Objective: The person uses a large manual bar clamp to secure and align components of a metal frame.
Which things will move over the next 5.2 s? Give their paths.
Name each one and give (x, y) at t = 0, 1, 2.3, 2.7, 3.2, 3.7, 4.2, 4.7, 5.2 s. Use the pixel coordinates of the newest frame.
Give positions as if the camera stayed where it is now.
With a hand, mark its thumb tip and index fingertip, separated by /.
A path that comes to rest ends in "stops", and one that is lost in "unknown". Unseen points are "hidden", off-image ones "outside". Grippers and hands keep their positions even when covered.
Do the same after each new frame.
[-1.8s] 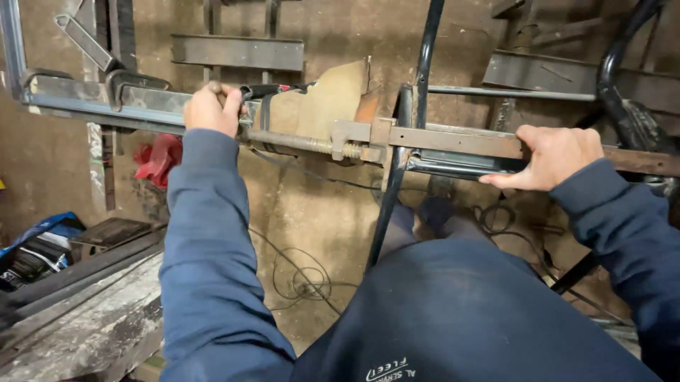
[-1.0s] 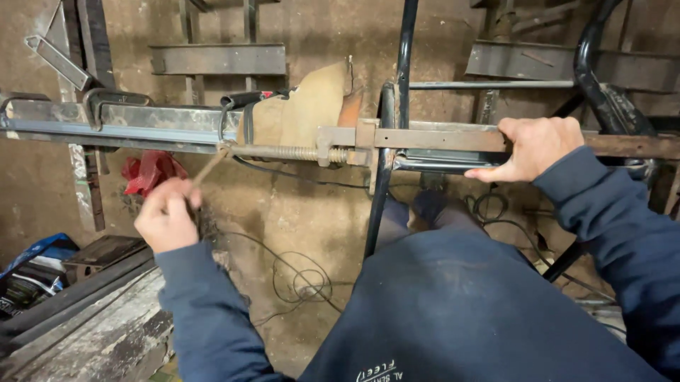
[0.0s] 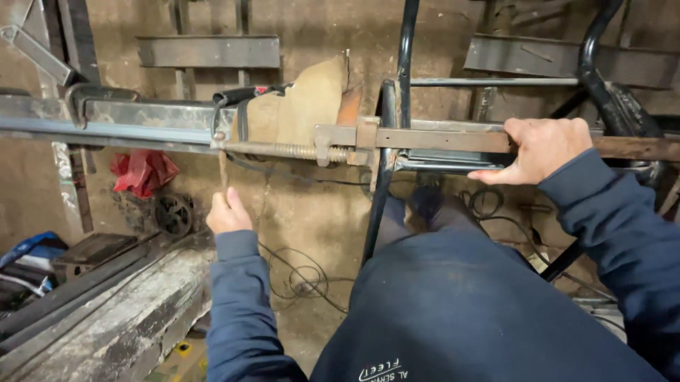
large rusty bar clamp: (430, 139) (427, 139) (445, 139) (446, 139) (444, 141) (438, 140) stops
left hand: (233, 190)/(232, 201) (236, 90)/(223, 91) (167, 189)/(183, 173) (201, 170)/(199, 191) (207, 191)/(210, 201) (237, 193)/(231, 195) (221, 175)/(230, 175) (241, 91)/(229, 95) (172, 103)/(168, 110)
right hand: (476, 179)/(524, 146) (475, 180)/(527, 148) (473, 176)/(526, 144) (477, 185)/(521, 138) (494, 174)/(518, 139) (491, 175)/(515, 139) (490, 177)/(513, 142) stops

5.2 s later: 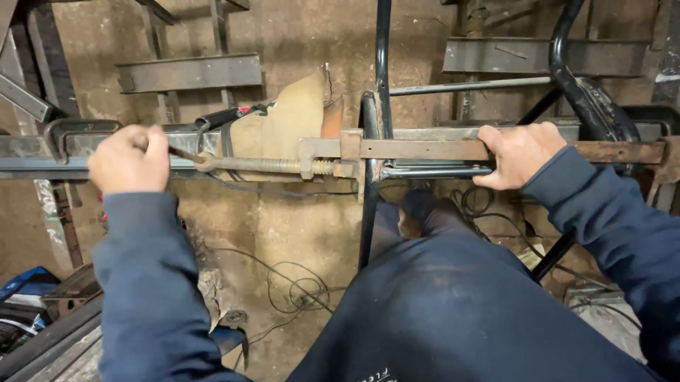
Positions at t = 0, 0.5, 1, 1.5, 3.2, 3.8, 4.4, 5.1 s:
large rusty bar clamp: (422, 150) (423, 150) (423, 146) (422, 149) (405, 145) (417, 141) stops
left hand: (155, 131)/(152, 138) (181, 213)/(193, 219) (207, 205)/(219, 201) (200, 141)/(197, 151) (190, 99)/(188, 116) (199, 98)/(199, 123) (187, 100)/(189, 126) (176, 56)/(185, 84)
right hand: (476, 176)/(489, 141) (477, 177)/(491, 142) (477, 175)/(488, 139) (478, 176)/(487, 140) (454, 145)/(493, 134) (471, 147)/(488, 133) (474, 145)/(492, 131) (477, 144)/(495, 132)

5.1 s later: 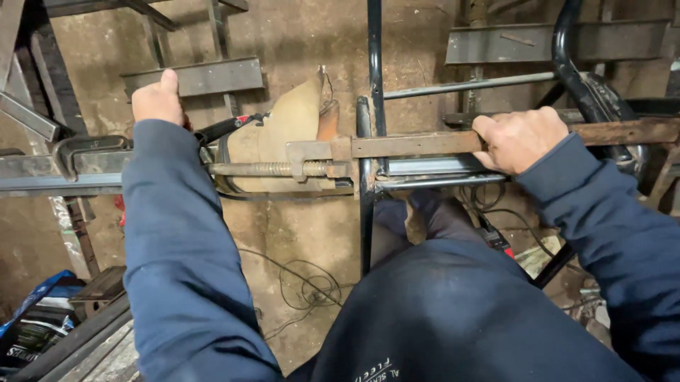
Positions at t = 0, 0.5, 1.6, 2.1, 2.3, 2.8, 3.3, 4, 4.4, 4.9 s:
large rusty bar clamp: (419, 144) (418, 145) (418, 138) (395, 144) (408, 146) (403, 154) (407, 154) (400, 155) stops
left hand: (170, 72)/(182, 99) (136, 112)/(148, 147) (104, 143)/(133, 153) (134, 137)/(155, 148) (77, 175)/(105, 183) (96, 173)/(132, 181) (111, 205)/(146, 213) (184, 243)/(175, 226) (216, 216)/(221, 229) (208, 219)/(229, 229)
right hand: (477, 150)/(495, 137) (477, 151)/(496, 137) (477, 147)/(490, 132) (444, 169)/(465, 135) (467, 206)/(472, 136) (456, 190)/(467, 127) (461, 189)/(478, 145) (463, 188)/(482, 143) (465, 191)/(479, 146) (469, 189)/(480, 148)

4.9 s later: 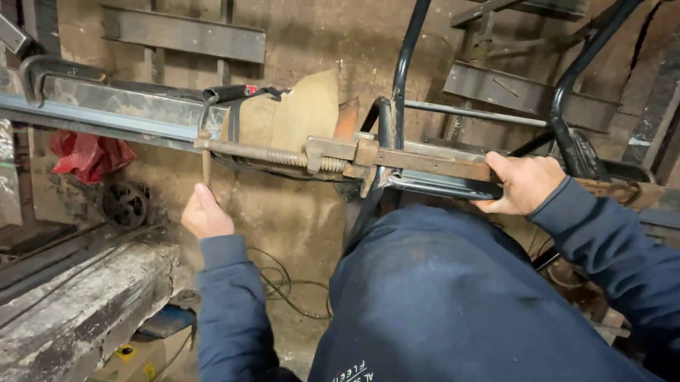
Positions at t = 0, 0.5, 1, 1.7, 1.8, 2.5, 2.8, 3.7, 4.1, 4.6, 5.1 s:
large rusty bar clamp: (425, 163) (426, 165) (426, 163) (418, 161) (418, 161) (424, 165) (424, 165) (423, 164) (437, 170) (425, 162) (437, 165)
left hand: (202, 184)/(220, 199) (206, 182)/(223, 192) (195, 171)/(226, 187) (186, 171)/(202, 172) (192, 165)/(199, 166) (219, 91)/(216, 104) (212, 69)/(214, 100) (202, 46)/(203, 82) outside/(271, 16) unknown
right hand: (478, 206)/(496, 170) (476, 204)/(495, 171) (477, 204)/(495, 171) (478, 203)/(495, 168) (478, 203)/(494, 169) (476, 202)/(491, 172) (476, 203)/(485, 167) (473, 209)/(484, 170) (467, 205)/(482, 177) (462, 187)/(480, 164) (459, 200)/(480, 167)

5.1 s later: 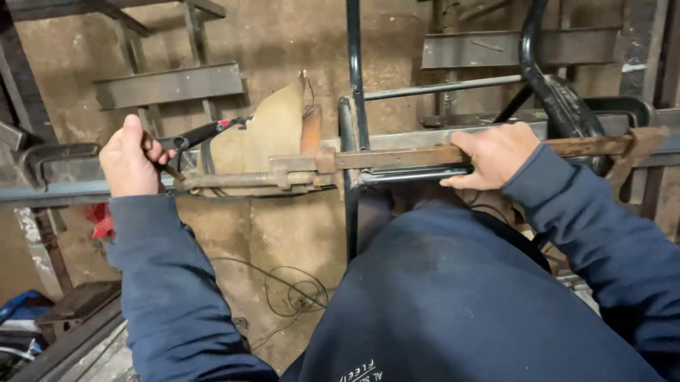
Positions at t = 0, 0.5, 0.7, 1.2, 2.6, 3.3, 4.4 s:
left hand: (128, 118)/(142, 150) (131, 125)/(146, 152) (137, 124)/(150, 152) (131, 130)/(151, 158) (137, 206)/(154, 215) (175, 208)/(153, 223) (346, 181)/(347, 199)
right hand: (445, 184)/(458, 145) (450, 183)/(456, 140) (440, 181)/(452, 141) (443, 184)/(447, 149) (452, 184)/(456, 147) (424, 183)/(427, 138) (563, 174)/(589, 170)

